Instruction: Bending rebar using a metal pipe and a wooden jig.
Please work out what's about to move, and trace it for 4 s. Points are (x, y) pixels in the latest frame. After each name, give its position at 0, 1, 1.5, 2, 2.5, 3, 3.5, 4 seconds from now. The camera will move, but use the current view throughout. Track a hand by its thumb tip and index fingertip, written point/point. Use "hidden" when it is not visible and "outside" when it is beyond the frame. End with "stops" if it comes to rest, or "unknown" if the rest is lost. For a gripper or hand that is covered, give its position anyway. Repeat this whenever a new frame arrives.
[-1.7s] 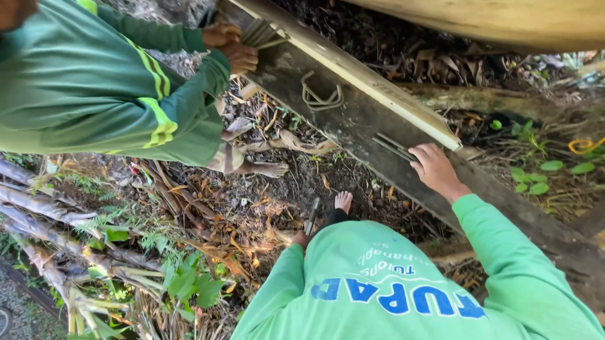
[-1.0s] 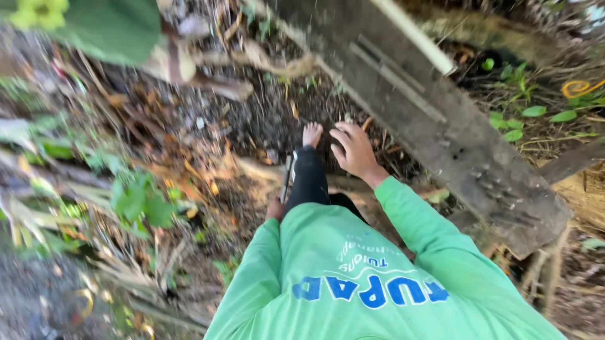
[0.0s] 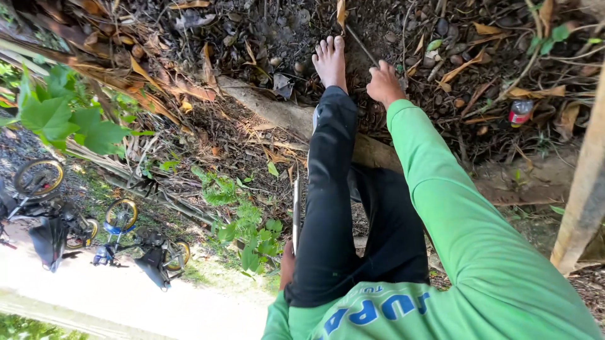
shiny metal pipe: (296, 212) (288, 195) (302, 211) (319, 181) hidden hidden hidden hidden
short straight rebar piece: (364, 48) (364, 68) outside outside outside outside hidden hidden
left hand: (306, 249)/(296, 241) (293, 226)/(290, 219) (306, 237)/(296, 225) (300, 210)/(292, 196) (287, 187)/(277, 170) (299, 208)/(286, 186) (238, 242)/(231, 213) (286, 229)/(281, 204)
right hand: (373, 89)/(368, 74) (362, 78)/(366, 78) outside outside outside outside unknown

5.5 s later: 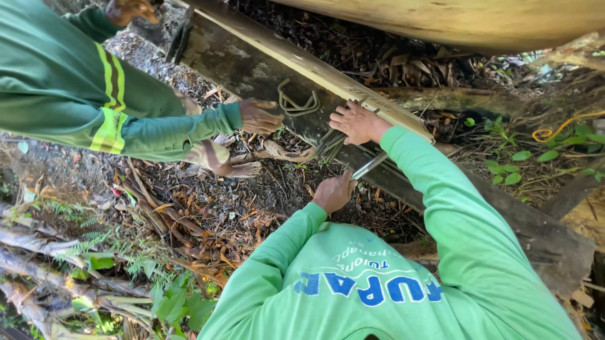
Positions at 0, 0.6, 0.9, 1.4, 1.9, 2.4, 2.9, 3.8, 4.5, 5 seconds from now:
shiny metal pipe: (368, 167) (372, 163) (372, 161) (372, 161) (370, 157) (374, 158) (377, 165) (344, 169) (352, 155) (437, 169)
bundle of short rebar pieces: (334, 139) (335, 137) (333, 137) (332, 129) (328, 130) (339, 123) (356, 125) (399, 152) (417, 154) (417, 154)
left hand: (356, 182)/(349, 176) (358, 181)/(351, 177) (357, 179)/(350, 178) (356, 180)/(349, 178) (354, 178)/(346, 175) (361, 177)/(353, 174) (362, 184)/(353, 183) (344, 174)/(340, 180) (351, 171)/(345, 167) (457, 202)/(457, 181)
right hand: (345, 143)/(329, 121) (347, 143)/(332, 123) (347, 141)/(334, 121) (352, 129)/(335, 111) (352, 124)/(335, 110) (363, 121)/(355, 109) (380, 129)/(376, 117) (408, 172)/(413, 152) (401, 187)/(420, 165) (401, 207)/(404, 195)

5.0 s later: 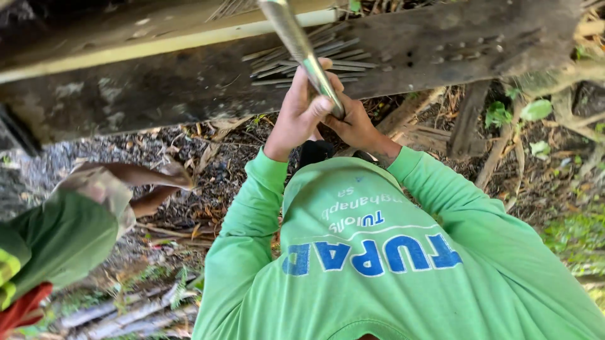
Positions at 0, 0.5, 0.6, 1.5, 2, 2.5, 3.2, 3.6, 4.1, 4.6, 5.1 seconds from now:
shiny metal pipe: (307, 61) (232, 63) (235, 65) (312, 76) (319, 110) (341, 96) (480, 67) (546, 63) (547, 70) (570, 22) (574, 11)
short ribbed rebar piece: hidden hidden hidden (486, 47) (442, 26) (394, 3) outside (456, 7) outside outside outside
left hand: (330, 98)/(326, 64) (261, 84)/(259, 67) (264, 88)/(262, 71) (328, 104)/(321, 90) (331, 130)/(325, 122) (348, 124)/(335, 110) (439, 24)/outside (433, 5)/(431, 7) outside outside outside
right hand: (317, 122)/(316, 103) (347, 64)/(341, 52) (349, 61)/(342, 51) (526, 54)/(523, 56) unknown

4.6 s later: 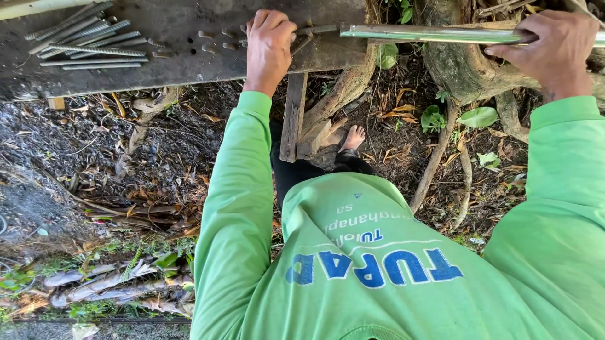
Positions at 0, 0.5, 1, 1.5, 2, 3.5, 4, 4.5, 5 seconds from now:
shiny metal pipe: (473, 35) (464, 26) (455, 27) (469, 30) (449, 13) hidden (376, 96) (357, 31) (352, 24)
short ribbed rebar piece: (310, 30) (307, 30) (298, 32) (308, 30) (306, 33) hidden hidden hidden outside
right hand: (502, 53)/(526, 42) (491, 40)/(512, 25) (488, 35)/(506, 24) (499, 39)/(529, 30) (490, 24)/(513, 5) unknown

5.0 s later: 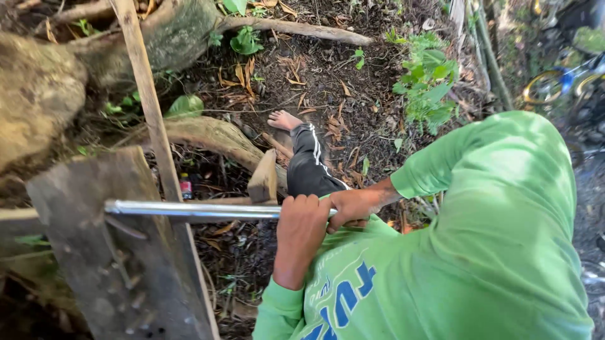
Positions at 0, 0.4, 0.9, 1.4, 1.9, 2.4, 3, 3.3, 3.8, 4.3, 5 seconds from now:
shiny metal pipe: (229, 212) (249, 229) (290, 149) (266, 138) (251, 139) (249, 155) (243, 291) (245, 266) (251, 269) (248, 269) (220, 112)
short ribbed rebar piece: (110, 241) (110, 241) (110, 241) (180, 288) (191, 283) (195, 277) (206, 259) (204, 249) (207, 242) (211, 246) (207, 238)
left hand: (327, 210)/(326, 207) (324, 237)/(320, 225) (206, 277)/(198, 281) (189, 222)/(195, 223) (220, 267)/(224, 256) (220, 264)/(224, 266) (288, 277)/(275, 289) (292, 264)/(279, 278) (305, 265)/(295, 274) (301, 260)/(291, 264) (220, 256)/(226, 265)
right hand: (336, 234)/(332, 232) (347, 240)/(353, 239) (378, 150)/(381, 145) (368, 139)/(373, 134) (348, 134)/(349, 127) (344, 140)/(346, 134) (209, 208)/(196, 208) (204, 210)/(199, 204) (206, 208)/(200, 201) (232, 216)/(223, 216) (242, 61)/(242, 42)

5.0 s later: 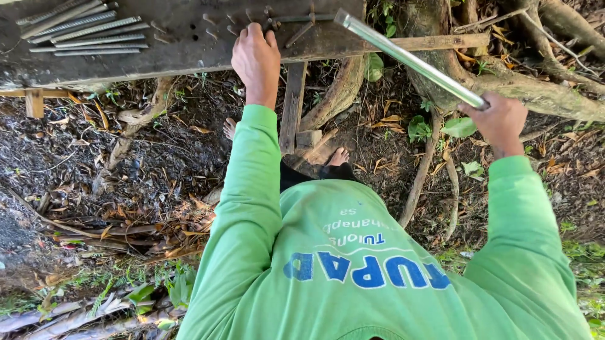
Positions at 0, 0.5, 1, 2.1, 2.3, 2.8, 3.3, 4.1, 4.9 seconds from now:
shiny metal pipe: (418, 63) (445, 47) (445, 35) (446, 23) (431, 17) (422, 24) (421, 16) (445, 32) (429, 16)
short ribbed rebar piece: (299, 18) (301, 18) (296, 17) (314, 16) (307, 17) (306, 15) (294, 3) (296, 15) (293, 18)
left hand: (273, 30)/(260, 35) (265, 29)/(261, 35) (265, 29)/(260, 35) (306, 15)/(304, 11) (304, 16)/(302, 13) (299, 15)/(297, 11) (231, 5)/(235, 9) (268, 35)/(263, 39) (268, 40)/(263, 44)
right hand: (463, 104)/(478, 108) (506, 81)/(532, 84) (509, 59)/(535, 59) (518, 38)/(541, 36) (505, 31)/(528, 31) (485, 47)/(509, 44) (483, 45)/(502, 42) (509, 58)/(526, 54) (498, 19)/(525, 25)

